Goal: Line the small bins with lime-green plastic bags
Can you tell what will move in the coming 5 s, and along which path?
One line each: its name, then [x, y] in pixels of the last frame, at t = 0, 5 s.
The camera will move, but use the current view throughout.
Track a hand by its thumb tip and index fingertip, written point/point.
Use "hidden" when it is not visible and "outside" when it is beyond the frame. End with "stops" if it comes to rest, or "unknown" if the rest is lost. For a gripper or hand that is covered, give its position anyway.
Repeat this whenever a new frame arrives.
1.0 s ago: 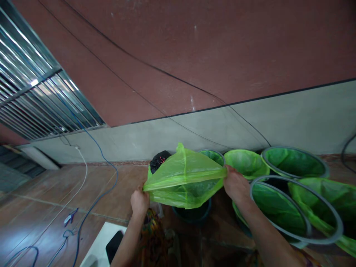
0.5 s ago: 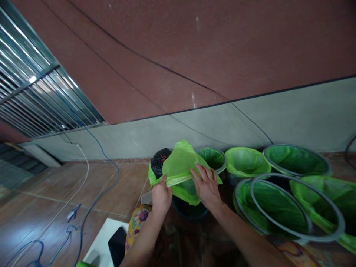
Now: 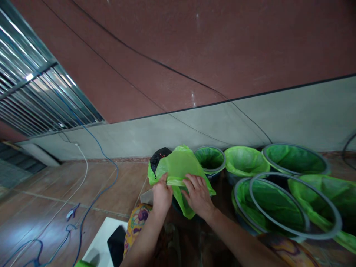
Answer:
lime-green plastic bag: [182, 175] [190, 186]
left hand: [167, 185]/[168, 173] [173, 182]/[175, 182]

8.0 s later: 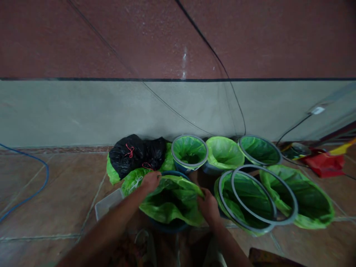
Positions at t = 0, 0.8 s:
left hand: [157, 178]/[158, 180] [152, 187]/[154, 184]
right hand: [199, 198]/[198, 191] [189, 181]/[187, 182]

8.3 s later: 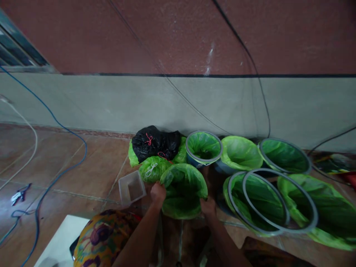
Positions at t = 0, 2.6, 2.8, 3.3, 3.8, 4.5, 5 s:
right hand: [201, 198]/[199, 198] [195, 170]/[194, 169] [189, 170]/[187, 168] [189, 173]/[187, 175] [189, 167]/[187, 167] [194, 175]/[195, 176] [203, 184]/[209, 182]

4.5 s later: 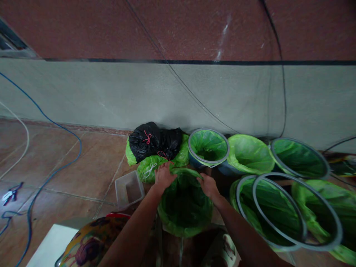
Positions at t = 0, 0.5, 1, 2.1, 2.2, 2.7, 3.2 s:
left hand: [175, 176]/[170, 163] [174, 164]/[173, 163] [179, 168]/[181, 170] [188, 166]/[188, 167] [188, 168]/[188, 169] [181, 173]/[183, 169] [159, 176]/[157, 176]
right hand: [198, 178]/[199, 180] [208, 190]/[213, 187] [195, 173]/[195, 172] [194, 168]/[192, 168] [193, 169]/[190, 170] [197, 174]/[194, 174] [204, 181]/[208, 176]

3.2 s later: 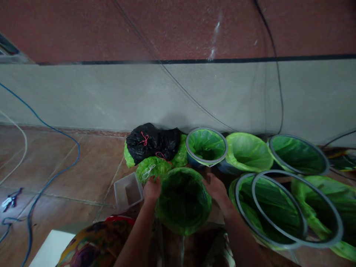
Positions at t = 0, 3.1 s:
lime-green plastic bag: [184, 201] [184, 192]
grey plastic bin rim ring: [297, 208] [185, 194]
left hand: [158, 177]/[156, 177] [163, 202]/[162, 201]
right hand: [203, 180]/[207, 175] [210, 202]/[212, 195]

